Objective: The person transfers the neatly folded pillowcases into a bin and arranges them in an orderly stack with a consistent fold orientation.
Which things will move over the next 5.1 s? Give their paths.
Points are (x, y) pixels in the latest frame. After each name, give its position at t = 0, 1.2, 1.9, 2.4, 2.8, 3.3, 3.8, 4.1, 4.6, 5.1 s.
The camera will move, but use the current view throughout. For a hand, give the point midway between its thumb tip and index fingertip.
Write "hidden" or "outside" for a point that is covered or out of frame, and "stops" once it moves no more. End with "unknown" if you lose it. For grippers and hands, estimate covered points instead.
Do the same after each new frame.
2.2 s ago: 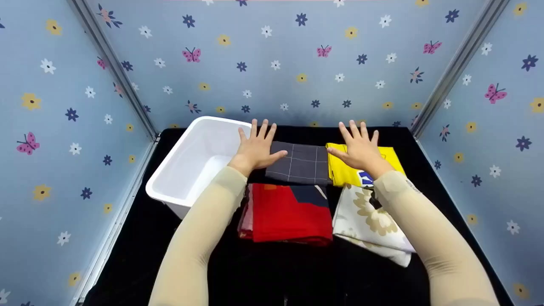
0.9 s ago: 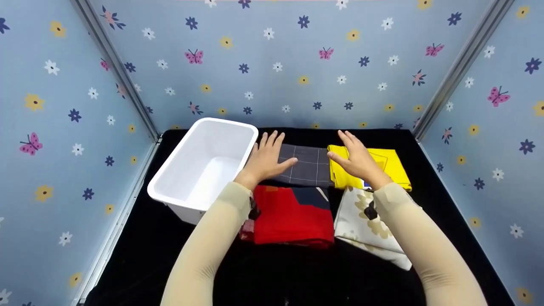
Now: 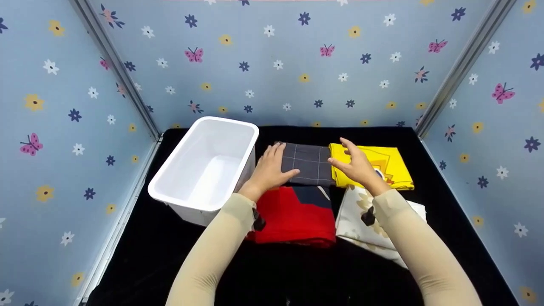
left hand: (285, 153) (272, 169) (263, 177) (261, 180) (260, 182) (260, 182) (262, 184) (266, 191) (268, 190) (265, 185)
right hand: (328, 145) (325, 161) (320, 175) (317, 181) (316, 184) (316, 185) (316, 188) (315, 192) (315, 194) (318, 190)

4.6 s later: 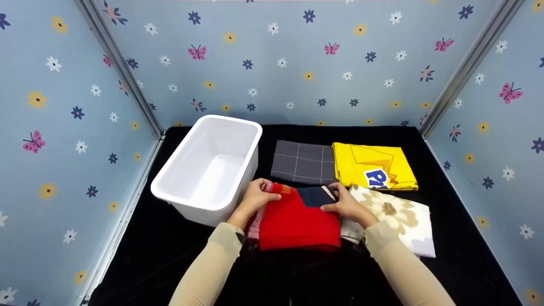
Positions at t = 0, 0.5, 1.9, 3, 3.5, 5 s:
red folded pillowcase with navy patch: (298, 216) (300, 214) (303, 212) (306, 198) (305, 193) (299, 170)
left hand: (271, 189) (268, 184) (270, 184) (277, 169) (276, 164) (275, 138)
right hand: (318, 193) (321, 190) (323, 186) (328, 172) (328, 168) (326, 160)

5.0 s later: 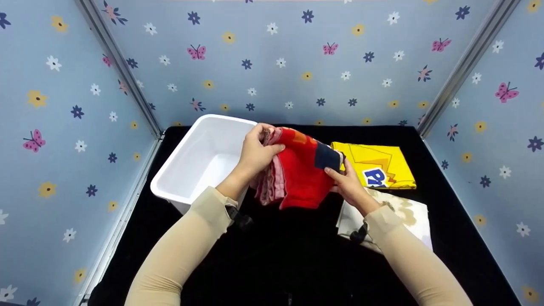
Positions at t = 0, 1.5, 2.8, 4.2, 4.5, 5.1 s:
red folded pillowcase with navy patch: (298, 168) (286, 157) (258, 155) (244, 158) (241, 159) (237, 154)
left hand: (274, 137) (244, 127) (209, 130) (196, 133) (196, 134) (187, 134)
right hand: (324, 159) (313, 163) (296, 141) (274, 145) (273, 151) (273, 142)

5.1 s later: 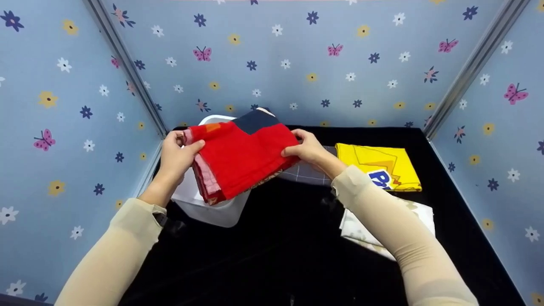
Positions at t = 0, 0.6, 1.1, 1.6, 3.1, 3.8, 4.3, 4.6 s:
red folded pillowcase with navy patch: (241, 155) (233, 148) (225, 148) (219, 149) (209, 158) (208, 159) (218, 175) (218, 175)
left hand: (192, 135) (183, 141) (176, 148) (171, 152) (166, 172) (168, 176) (168, 168) (173, 162)
right hand: (276, 143) (272, 126) (263, 121) (253, 119) (239, 131) (239, 135) (249, 130) (255, 129)

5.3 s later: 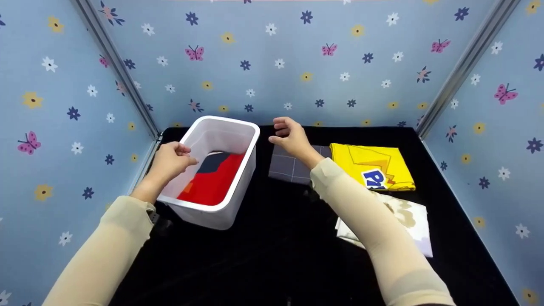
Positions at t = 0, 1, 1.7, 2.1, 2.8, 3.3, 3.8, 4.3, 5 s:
left hand: (188, 153) (215, 147) (229, 144) (239, 143) (257, 145) (272, 150) (281, 158) (286, 167) (284, 178)
right hand: (265, 126) (288, 126) (304, 129) (308, 131) (315, 136) (317, 142) (318, 148) (319, 154) (320, 165)

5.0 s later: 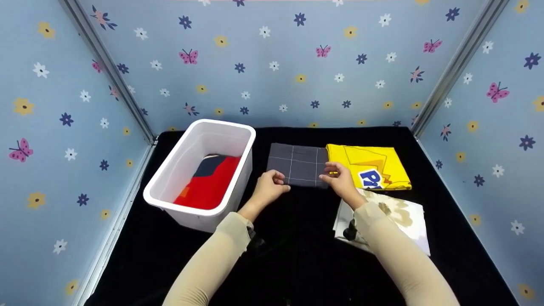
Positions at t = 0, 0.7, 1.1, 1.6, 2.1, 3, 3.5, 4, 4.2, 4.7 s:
left hand: (281, 180) (276, 187) (272, 186) (266, 177) (263, 173) (266, 168) (269, 159) (269, 158) (265, 161) (268, 168)
right hand: (317, 167) (317, 174) stops

